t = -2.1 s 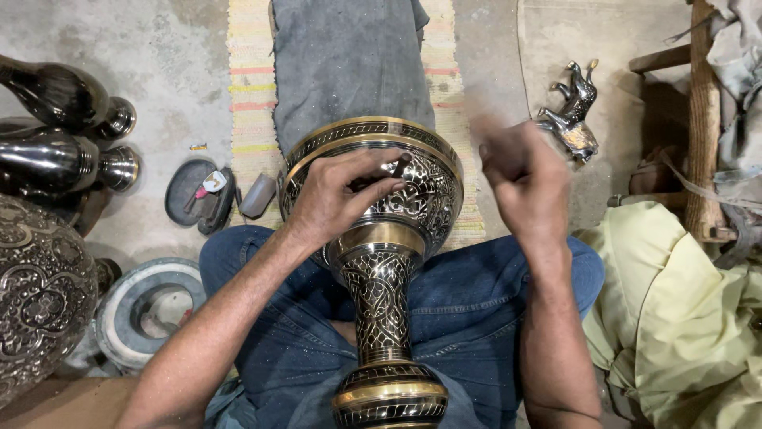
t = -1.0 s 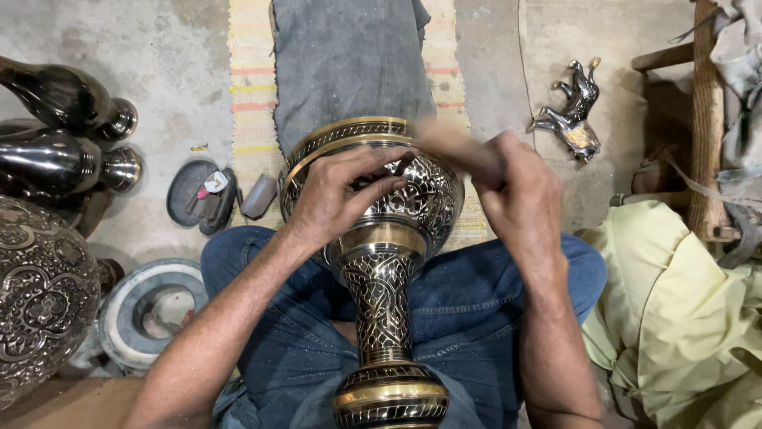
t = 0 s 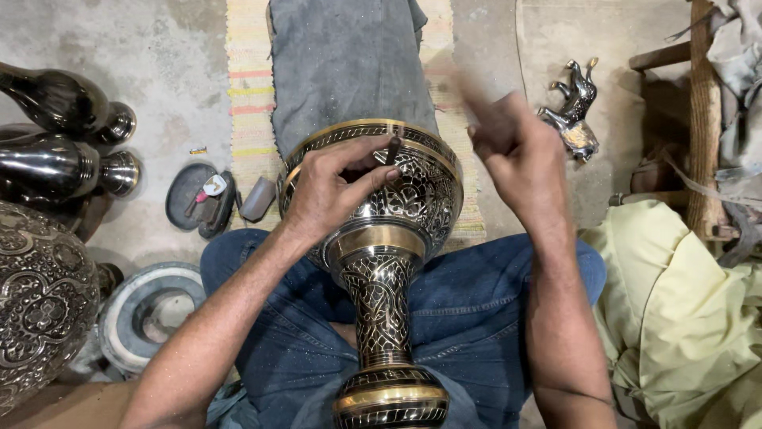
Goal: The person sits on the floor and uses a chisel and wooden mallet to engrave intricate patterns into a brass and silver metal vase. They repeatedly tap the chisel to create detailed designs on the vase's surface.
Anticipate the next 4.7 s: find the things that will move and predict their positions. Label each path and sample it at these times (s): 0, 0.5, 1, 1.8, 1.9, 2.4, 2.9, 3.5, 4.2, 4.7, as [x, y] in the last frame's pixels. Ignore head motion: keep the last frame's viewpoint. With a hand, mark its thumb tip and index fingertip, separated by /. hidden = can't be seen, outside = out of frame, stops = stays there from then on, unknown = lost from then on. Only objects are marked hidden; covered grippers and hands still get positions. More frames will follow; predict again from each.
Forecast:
wooden mallet stick: [488, 113] [503, 100] [470, 124] [431, 56] [439, 79] [438, 60] [442, 61] [445, 89] [435, 69] [444, 104]
small metal chisel: [392, 153] [392, 149] [347, 141] [362, 146] [363, 146] [365, 144] [365, 143] [354, 155] [358, 155] [360, 161]
left hand: [393, 177]/[391, 139] [392, 176]/[391, 139] [366, 148]/[356, 115] [375, 160]/[359, 141] [377, 161]/[362, 145] [377, 159]/[365, 144] [376, 160]/[360, 138] [371, 164]/[360, 140] [371, 167]/[359, 148] [375, 166]/[364, 158]
right hand: [477, 147]/[492, 122] [472, 144]/[487, 124] [466, 157]/[480, 133] [423, 87]/[423, 46] [438, 95]/[433, 66] [437, 77]/[444, 52] [445, 99]/[439, 74] [451, 98]/[448, 81] [428, 76]/[430, 56] [442, 103]/[438, 85]

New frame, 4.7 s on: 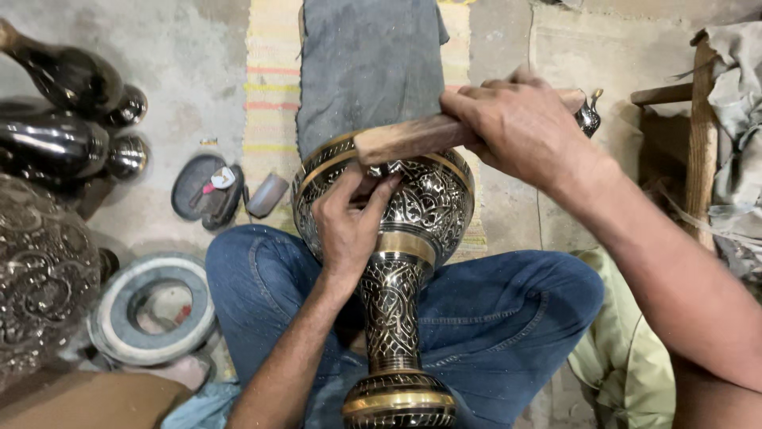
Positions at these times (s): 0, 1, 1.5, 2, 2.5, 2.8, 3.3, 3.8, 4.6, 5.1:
wooden mallet stick: [467, 125] [454, 123] [452, 107] [448, 71] [449, 97] [469, 134] [447, 132] [464, 121] [444, 129] [438, 139]
small metal chisel: [379, 170] [381, 166] [371, 181] [371, 179] [372, 177] [371, 192] [372, 181] [369, 189] stops
left hand: [393, 177]/[382, 168] [391, 183]/[381, 170] [384, 193]/[370, 177] [383, 195]/[366, 173] [381, 197]/[365, 172] [384, 195]/[376, 184] [381, 198]/[373, 182] [382, 203]/[367, 179] [379, 204]/[370, 188] [377, 206]/[369, 186]
right hand: [465, 123]/[463, 107] [457, 140]/[465, 114] [436, 114]/[432, 90] [431, 115]/[442, 84] [452, 129]/[451, 101] [456, 134]/[453, 118] [454, 150]/[448, 116] [454, 134]/[449, 116] [452, 154]/[447, 114] [443, 157]/[448, 129]

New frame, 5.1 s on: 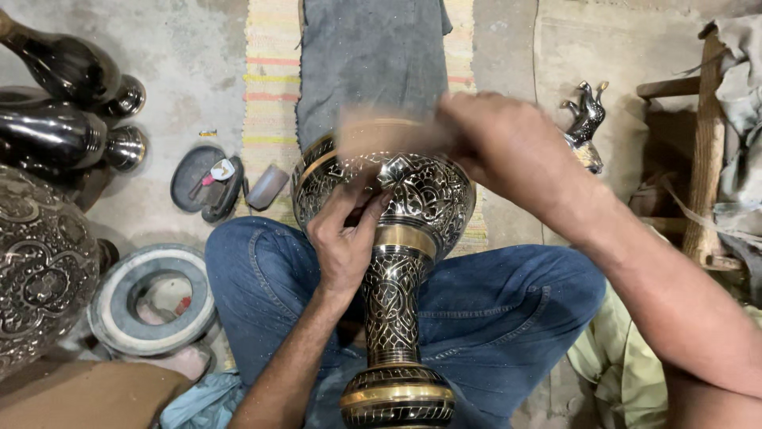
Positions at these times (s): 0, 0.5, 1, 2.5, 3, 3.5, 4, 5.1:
engraved black and brass vase: [392, 238] [392, 241] [395, 241] [393, 242] [392, 238] [391, 242] [390, 249] [377, 246]
wooden mallet stick: [443, 135] [466, 112] [469, 142] [452, 146] [444, 145] [453, 168] [497, 183] [467, 152]
small metal chisel: [370, 188] [365, 200] [363, 210] [363, 210] [371, 193] [360, 220] [275, 174] [417, 186]
left hand: [381, 202]/[373, 181] [383, 206]/[371, 188] [383, 204]/[370, 197] [376, 207]/[370, 192] [374, 207]/[371, 188] [374, 210]/[374, 198] [274, 172]/[274, 165] [416, 209]/[421, 175]
right hand: [448, 153]/[453, 124] [453, 111]/[458, 92] [449, 147]/[452, 122] [452, 155]/[447, 124] [457, 161]/[455, 136] [460, 164]/[452, 143] [467, 179]/[478, 178] [459, 175]/[478, 142]

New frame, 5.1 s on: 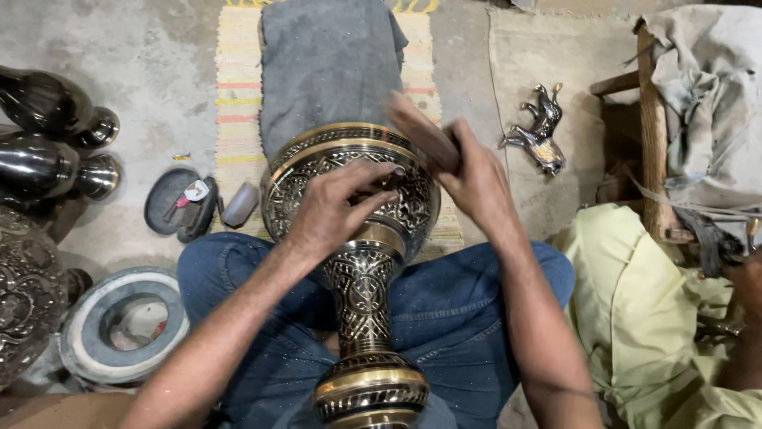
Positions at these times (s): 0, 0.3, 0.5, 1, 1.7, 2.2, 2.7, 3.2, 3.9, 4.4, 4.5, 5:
small metal chisel: [392, 179] [384, 169] [380, 171] [378, 169] [372, 177] [382, 171] [380, 169] [378, 167] [380, 170] [376, 174] [375, 179] [381, 172]
left hand: [393, 200]/[395, 168] [388, 190]/[385, 159] [384, 195]/[381, 163] [380, 194]/[371, 163] [380, 194]/[371, 182] [383, 194]/[377, 167] [381, 193]/[375, 161] [379, 189]/[374, 162] [378, 198]/[373, 168] [376, 196]/[365, 187] [376, 196]/[371, 170] [380, 194]/[374, 166]
right hand: [434, 168]/[448, 135] [425, 163]/[419, 123] [425, 163]/[421, 129] [426, 142]/[428, 115] [443, 156]/[441, 134] [443, 156]/[445, 133] [435, 154]/[447, 126] [434, 144]/[450, 127] [434, 158]/[449, 136] [432, 158]/[441, 133] [434, 156]/[442, 134] [439, 153]/[444, 131]

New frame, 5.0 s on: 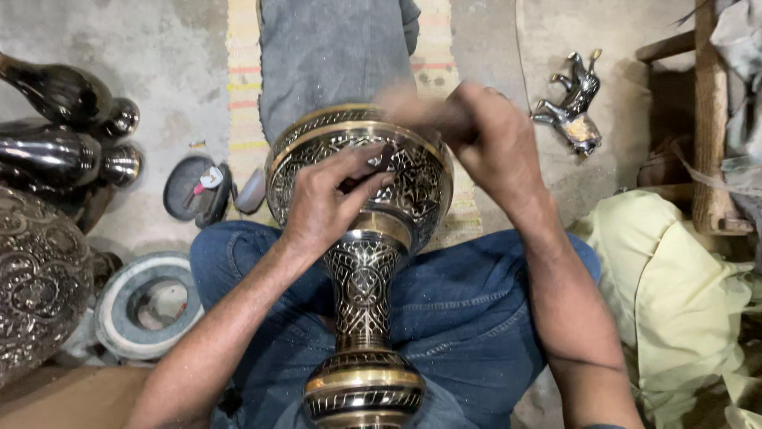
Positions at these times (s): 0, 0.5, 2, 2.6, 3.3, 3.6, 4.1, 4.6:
wooden mallet stick: [443, 117] [457, 102] [449, 119] [436, 117] [436, 138] [440, 140] [435, 141] [439, 129]
small metal chisel: [386, 157] [385, 152] [388, 158] [384, 156] [376, 174] [375, 177] [379, 172] [384, 166]
right hand: [451, 134]/[455, 109] [449, 127]/[454, 104] [456, 137]/[453, 112] [438, 139]/[445, 105] [438, 149]/[442, 120] [440, 139]/[445, 121] [434, 141]/[434, 118] [436, 137]/[439, 116]

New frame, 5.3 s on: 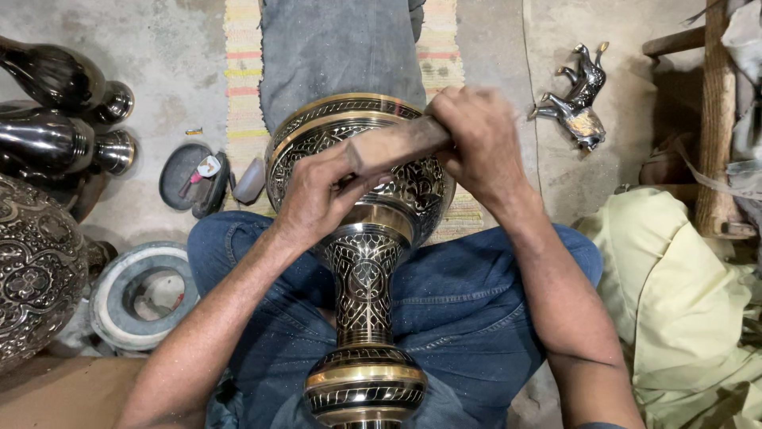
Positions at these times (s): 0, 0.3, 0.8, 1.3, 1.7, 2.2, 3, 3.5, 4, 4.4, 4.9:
wooden mallet stick: [429, 135] [438, 126] [439, 120] [448, 130] [441, 132] [442, 130] [447, 114] [437, 107] [441, 128] [449, 132] [461, 115]
small metal chisel: [389, 160] [389, 160] [381, 153] [384, 162] [379, 165] [381, 163] [385, 154] [382, 150] [379, 161] [374, 155] [394, 143]
left hand: [383, 184]/[386, 159] [381, 184]/[386, 151] [380, 177]/[376, 143] [384, 179]/[383, 154] [383, 180]/[384, 153] [381, 176]/[380, 154] [382, 177]/[382, 144] [381, 177]/[379, 142] [380, 180]/[376, 146] [380, 172]/[373, 145] [396, 169]/[392, 135]
right hand: [435, 135]/[437, 107] [439, 138]/[437, 117] [433, 126]/[444, 103] [443, 131]/[450, 111] [446, 140]/[449, 120] [447, 135]/[451, 113] [448, 137]/[446, 109] [440, 132]/[449, 101] [445, 138]/[452, 113] [458, 144]/[458, 119] [467, 133]/[462, 97]

